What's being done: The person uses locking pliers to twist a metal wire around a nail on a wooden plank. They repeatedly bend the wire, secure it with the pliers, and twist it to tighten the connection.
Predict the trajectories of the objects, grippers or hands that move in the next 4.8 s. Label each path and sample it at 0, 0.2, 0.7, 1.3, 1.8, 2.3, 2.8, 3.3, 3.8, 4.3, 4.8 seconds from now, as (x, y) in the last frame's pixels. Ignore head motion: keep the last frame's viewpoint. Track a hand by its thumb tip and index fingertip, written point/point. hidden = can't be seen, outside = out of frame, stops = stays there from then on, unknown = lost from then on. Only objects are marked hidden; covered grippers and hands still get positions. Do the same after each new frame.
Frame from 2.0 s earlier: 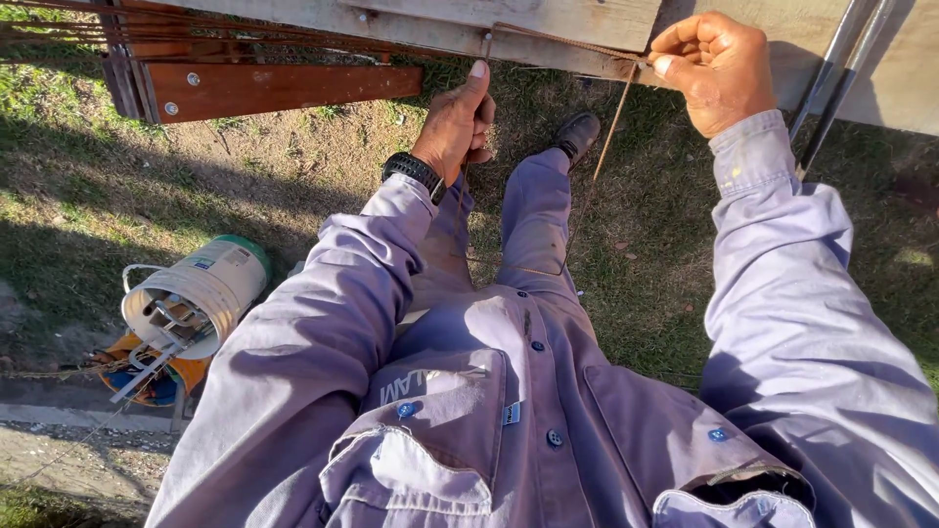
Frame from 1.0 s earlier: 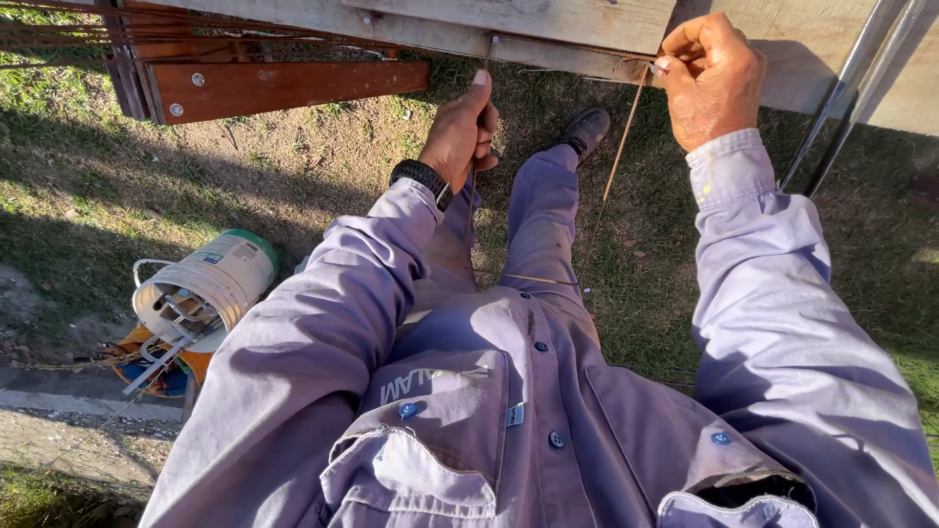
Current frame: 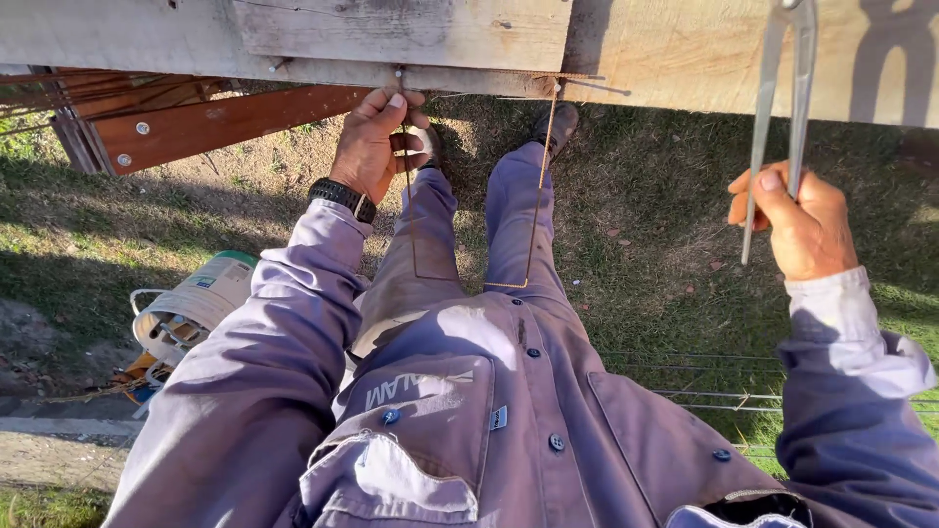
long steel pincers: (782, 103) (685, 139) (644, 144) (641, 145) (601, 175) (519, 181) (493, 163) (504, 185) (511, 194) (499, 177) (500, 184)
left hand: (403, 98)/(417, 101) (401, 97)/(417, 98) (402, 99)/(416, 100) (399, 101)/(414, 103) (404, 100)/(419, 102) (407, 100)/(422, 101) (404, 97)/(420, 102) (423, 168)/(433, 185) (418, 171)/(432, 200) (410, 169)/(437, 202) (419, 201)/(427, 213)
right hand: (762, 172)/(738, 192) (713, 206)/(684, 194) (706, 190)/(665, 186) (693, 180)/(660, 207) (597, 267)/(591, 264) (458, 247)/(455, 245) (411, 207)/(417, 212) (449, 237)/(436, 213) (479, 246)/(457, 234) (448, 212)/(427, 220) (462, 234)/(441, 210)

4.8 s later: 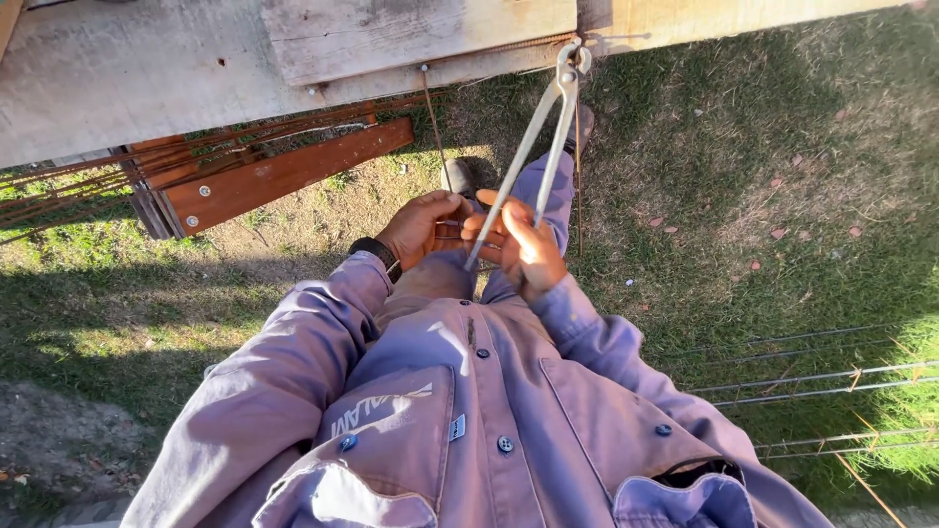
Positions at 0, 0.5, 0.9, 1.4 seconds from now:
long steel pincers: (537, 150) (612, 188) outside outside
left hand: (458, 197)/(468, 209) (463, 216)/(471, 231) (472, 268)/(467, 251) (478, 279)/(478, 257)
right hand: (508, 208)/(483, 196) (637, 255)/(612, 227) (778, 47)/outside (604, 211)/(585, 231)

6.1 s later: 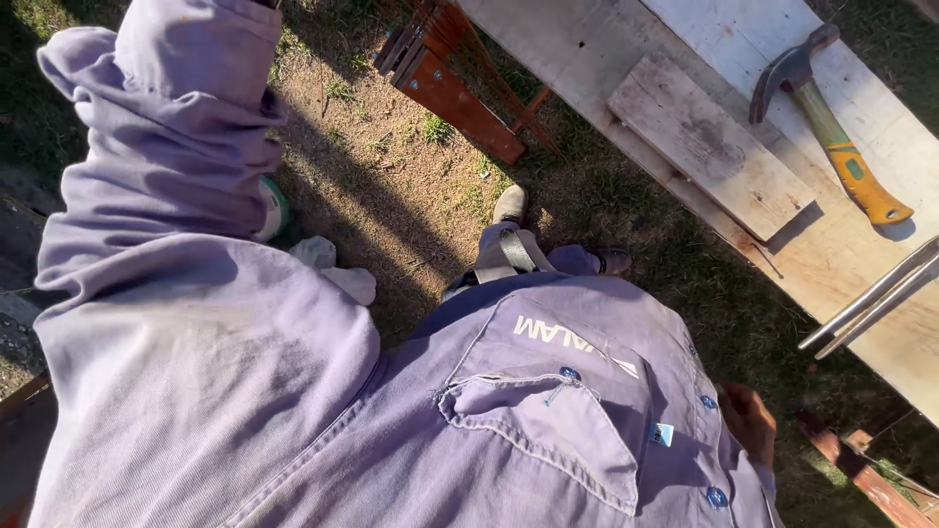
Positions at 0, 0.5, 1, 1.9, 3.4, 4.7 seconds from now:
long steel pincers: (883, 296) (883, 296) (883, 296) (883, 296) (883, 296) (836, 399)
long rusty wire rod: hidden (897, 271) (623, 143) (601, 88) (652, 109) (755, 297)
right hand: (721, 394)/(725, 387) (803, 251)/(716, 258) outside (790, 277)/(795, 285) (856, 345)/(906, 348) (816, 391)/(805, 386)

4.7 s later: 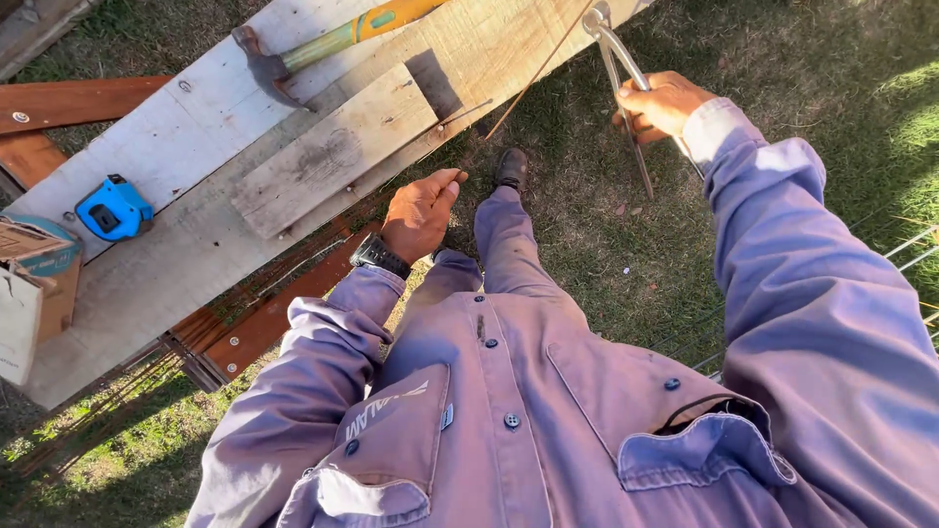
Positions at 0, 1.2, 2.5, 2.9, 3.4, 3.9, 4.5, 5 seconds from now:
long steel pincers: (631, 85) (629, 61) (723, 11) (556, 98) (504, 124) (523, 99) (568, 125) (558, 149)
long rusty wire rod: (477, 153) (464, 212) (393, 265) (413, 186) (431, 146) (399, 187) (254, 239) (239, 254)
left hand: (455, 185)/(466, 177) (448, 241)/(467, 241) (373, 298)/(390, 285) (408, 201)/(426, 193) (446, 124)/(460, 111) (404, 176)/(420, 173) (168, 301)/(153, 303) (209, 277)/(203, 284)
right hand: (619, 99)/(617, 101) (603, 78)/(600, 61) outside (547, 122)/(535, 85) (493, 148)/(492, 112) (514, 125)/(506, 90) (568, 141)/(559, 112) (553, 165)/(547, 139)

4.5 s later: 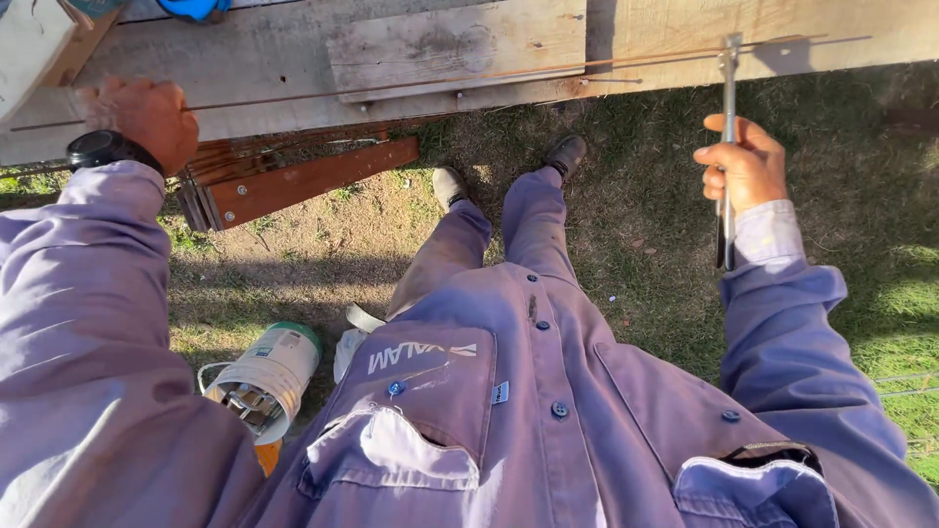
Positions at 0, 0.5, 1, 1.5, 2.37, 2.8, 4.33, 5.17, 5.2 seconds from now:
long steel pincers: (728, 144) (693, 162) (681, 156) (693, 173) (668, 151) (665, 133) (548, 163) (642, 160) (650, 153)
long rusty wire rod: (337, 92) (311, 101) (229, 129) (205, 133) (283, 116) (285, 119) (281, 114) (257, 109) (255, 101)
left hand: (201, 111)/(180, 104) (257, 108)/(245, 112) (180, 135)/(168, 140) (193, 133)/(170, 98) (326, 115)/(315, 113) (319, 123)/(310, 117) (326, 114)/(313, 114) (338, 77)/(330, 74) (338, 77)/(330, 74)
right hand: (700, 158)/(706, 125) (666, 174)/(670, 145) (658, 168)/(662, 138) (673, 189)/(669, 155) (689, 169)/(658, 165) (688, 139)/(651, 149) (507, 184)/(504, 190) (618, 197)/(585, 172) (624, 193)/(593, 175)

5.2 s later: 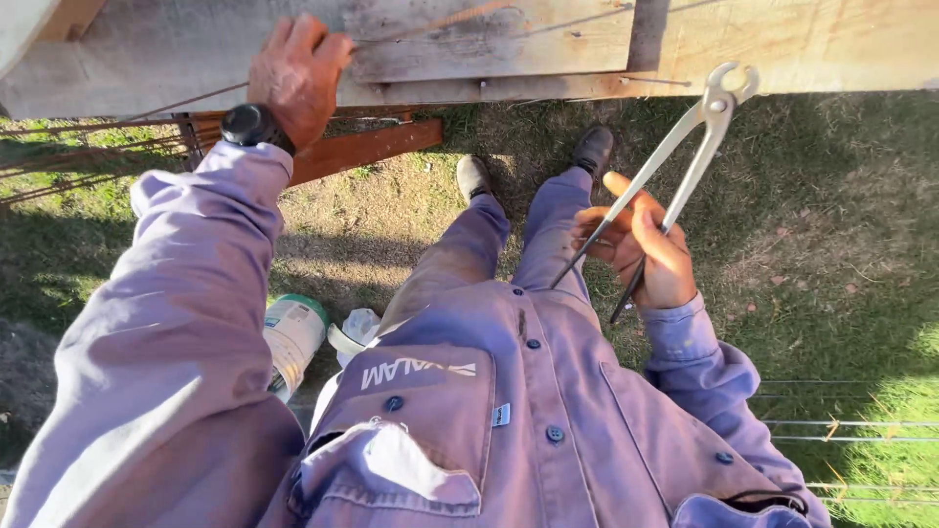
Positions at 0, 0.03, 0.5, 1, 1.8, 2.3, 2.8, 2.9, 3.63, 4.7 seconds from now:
long steel pincers: (675, 176) (685, 169) (731, 121) (723, 39) (794, 56) outside (787, 17) (787, 17) (761, 114) (702, 144)
long rusty wire rod: (257, 81) (254, 72) (325, 59) (518, 24) (341, 109) (486, 67) (511, 70) (579, 70) (585, 79) (562, 81)
right hand: (642, 215)/(608, 182) (649, 212)/(617, 186) (690, 169)/(675, 175) (669, 113)/(670, 94) (797, 101)/(817, 92) (809, 40)/(828, 36) (779, 67)/(801, 61) (781, 61)/(818, 60) (778, 128)/(752, 138) (705, 178)/(716, 200)

